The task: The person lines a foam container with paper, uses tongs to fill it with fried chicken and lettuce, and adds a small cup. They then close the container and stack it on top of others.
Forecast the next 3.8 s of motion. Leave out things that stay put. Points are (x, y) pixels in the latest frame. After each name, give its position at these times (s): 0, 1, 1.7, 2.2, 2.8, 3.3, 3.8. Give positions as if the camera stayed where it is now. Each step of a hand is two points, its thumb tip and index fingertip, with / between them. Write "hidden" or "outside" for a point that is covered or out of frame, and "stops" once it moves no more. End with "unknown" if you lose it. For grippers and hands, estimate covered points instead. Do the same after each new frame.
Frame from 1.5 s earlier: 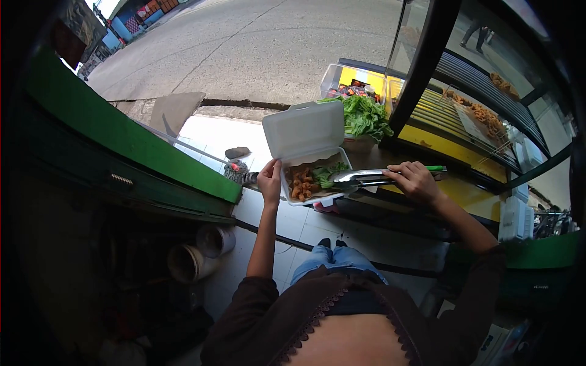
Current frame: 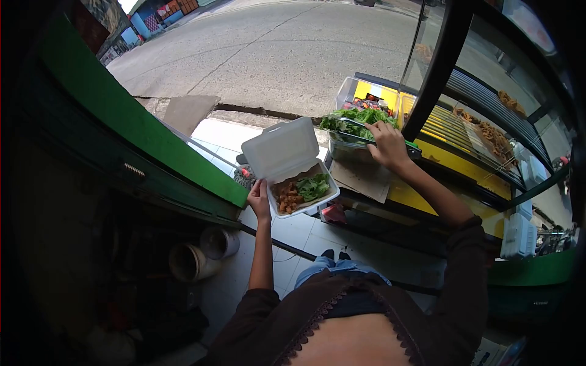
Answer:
white foam clamshell container: (291, 171) (298, 166) (303, 164) (307, 157) (301, 154) (284, 164) (286, 169)
metal tongs with green handle: (377, 137) (381, 136) (411, 141) (391, 148) (391, 171) (398, 170) (383, 162)
large lettuce leaf: hidden hidden (364, 116) (337, 130) (318, 172) (301, 182) (302, 186)
left hand: (263, 180)/(262, 176) (270, 175)/(270, 171) (273, 170)/(274, 167) (277, 165)/(277, 161) (271, 164)/(271, 160) (258, 177)/(258, 173) (259, 181)/(259, 178)
right hand: (370, 146)/(367, 126) (375, 142)/(374, 124) (412, 148)/(413, 133) (405, 163)/(401, 144) (401, 183)/(393, 161) (406, 175)/(394, 162) (382, 165)/(374, 158)

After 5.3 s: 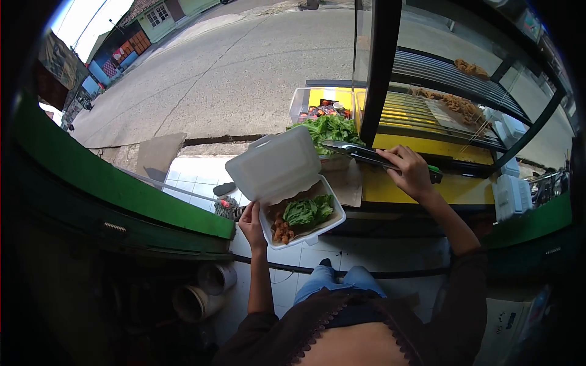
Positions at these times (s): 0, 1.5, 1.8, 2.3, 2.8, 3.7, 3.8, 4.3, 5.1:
white foam clamshell container: (287, 191) (450, 199) (446, 195) (446, 197) (450, 204) (472, 191) (473, 191) (474, 191) (374, 253)
metal tongs with green handle: (380, 159) (449, 159) (447, 155) stops
large lettuce leaf: (302, 212) (456, 218) (452, 214) (453, 217) (457, 223) (476, 211) (477, 210) (479, 210) (395, 266)
sliding glass door panel: hidden (437, 86) (437, 86) (437, 86) (420, 83) (467, 100) (466, 99) (457, 102) (457, 102)
left hand: (255, 203)/(256, 197) (434, 203)/(431, 201) (431, 200)/(428, 198) (431, 206)/(428, 202) (435, 213)/(431, 209) (458, 195)/(455, 192) (460, 194)/(457, 191) (461, 196)/(457, 192) (356, 279)/(327, 274)
right hand: (391, 170)/(380, 151) (470, 158)/(469, 150) (465, 155)/(461, 149) (484, 156)/(485, 151) (467, 130)/(468, 130) (506, 141)/(508, 143) (507, 142)/(509, 143) (515, 143)/(515, 142) (406, 236)/(392, 225)

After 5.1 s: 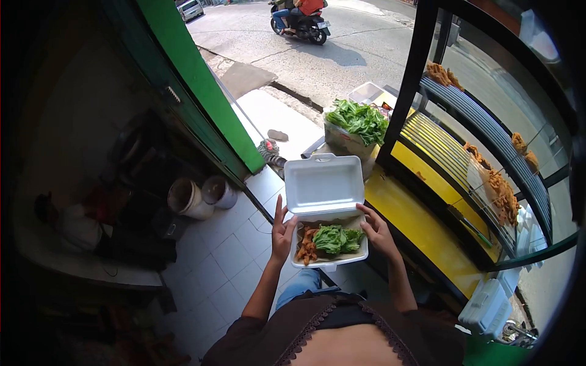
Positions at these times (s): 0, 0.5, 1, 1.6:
white foam clamshell container: (326, 212) (302, 144) (312, 92) (326, 74)
large lettuce leaf: (333, 240) (304, 168) (310, 111) (319, 86)
left hand: (296, 219)/(280, 195) (274, 147)/(270, 127) (287, 91)/(286, 76) (307, 67)/(310, 60)
right hand: (362, 223)/(358, 206) (332, 159)/(332, 143) (348, 101)/(347, 92) (366, 103)/(370, 100)

